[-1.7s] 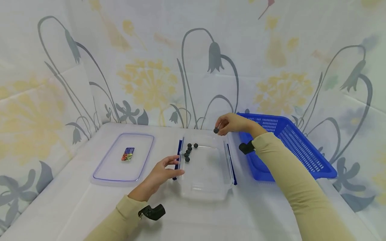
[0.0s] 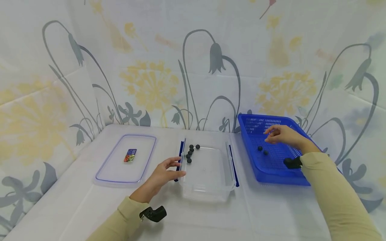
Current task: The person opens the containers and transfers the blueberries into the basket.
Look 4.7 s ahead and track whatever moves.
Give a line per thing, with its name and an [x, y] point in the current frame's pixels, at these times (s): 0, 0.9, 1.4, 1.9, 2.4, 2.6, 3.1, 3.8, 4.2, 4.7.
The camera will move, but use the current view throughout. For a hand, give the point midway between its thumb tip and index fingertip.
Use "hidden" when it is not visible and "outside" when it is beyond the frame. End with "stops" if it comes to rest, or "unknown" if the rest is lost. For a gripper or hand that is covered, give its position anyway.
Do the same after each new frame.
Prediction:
blueberry: [189, 161] [189, 161] [189, 161] [189, 161] [189, 161] [189, 163] [189, 155] [220, 135] [235, 134] [254, 136]
right hand: [266, 138] [221, 136] [200, 146] [194, 158] [193, 162] [191, 164] [193, 154] [222, 137] [237, 136] [255, 138]

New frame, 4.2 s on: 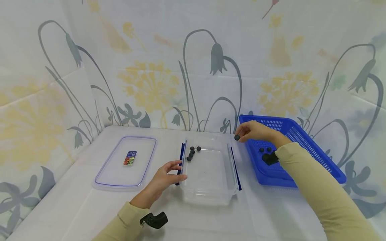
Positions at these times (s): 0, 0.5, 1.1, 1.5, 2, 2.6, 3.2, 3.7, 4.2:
blueberry: [237, 137] [256, 138] [274, 143] [262, 163] stops
blueberry: [189, 159] [189, 159] [189, 159] [189, 159] [189, 159] [189, 159] [189, 159] [189, 162] [194, 146]
right hand: [239, 138] [257, 140] [274, 145] [267, 139] [235, 133] [204, 141] [191, 155] [192, 161] [197, 146]

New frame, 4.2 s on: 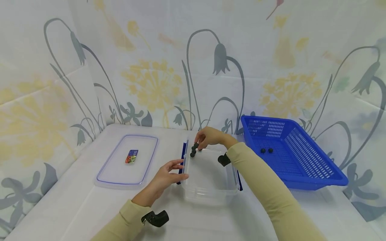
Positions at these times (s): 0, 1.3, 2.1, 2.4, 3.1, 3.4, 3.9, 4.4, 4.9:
blueberry: [196, 145] [250, 134] [273, 145] [266, 159] stops
right hand: [199, 146] [252, 136] [273, 147] [274, 147] [239, 135] [223, 137] [200, 142] [195, 154] [196, 158]

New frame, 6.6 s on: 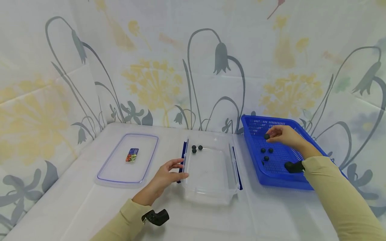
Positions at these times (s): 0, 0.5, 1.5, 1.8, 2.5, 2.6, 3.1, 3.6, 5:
blueberry: [267, 137] [277, 149] hidden hidden [270, 158] stops
blueberry: [200, 147] [200, 147] [200, 147] [200, 147] [200, 147] [200, 147] [200, 147] [200, 148] [239, 131]
right hand: [267, 138] [279, 149] [247, 129] [233, 129] [206, 136] [204, 137] [203, 148] [203, 150] [241, 132]

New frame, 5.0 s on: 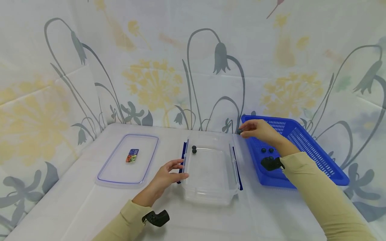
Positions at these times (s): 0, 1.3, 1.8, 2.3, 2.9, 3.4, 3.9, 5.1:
blueberry: [239, 131] [260, 152] stops
blueberry: [194, 151] [194, 151] [194, 151] [194, 151] [194, 151] [194, 151] [194, 155] [240, 126]
right hand: [241, 132] [273, 137] [246, 129] [221, 131] [199, 141] [196, 151] [195, 156] [242, 128]

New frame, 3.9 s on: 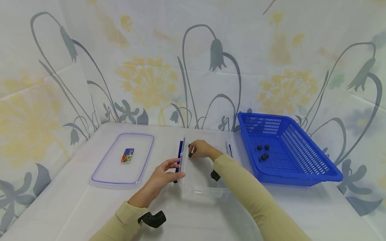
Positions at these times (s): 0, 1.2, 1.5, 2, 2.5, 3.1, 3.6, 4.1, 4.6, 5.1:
blueberry: [191, 154] [237, 125] [253, 128] [269, 140] [255, 148] stops
right hand: [192, 154] [238, 126] [254, 130] [270, 142] [265, 133] [231, 126] [202, 135] [194, 143] [193, 150] [193, 144]

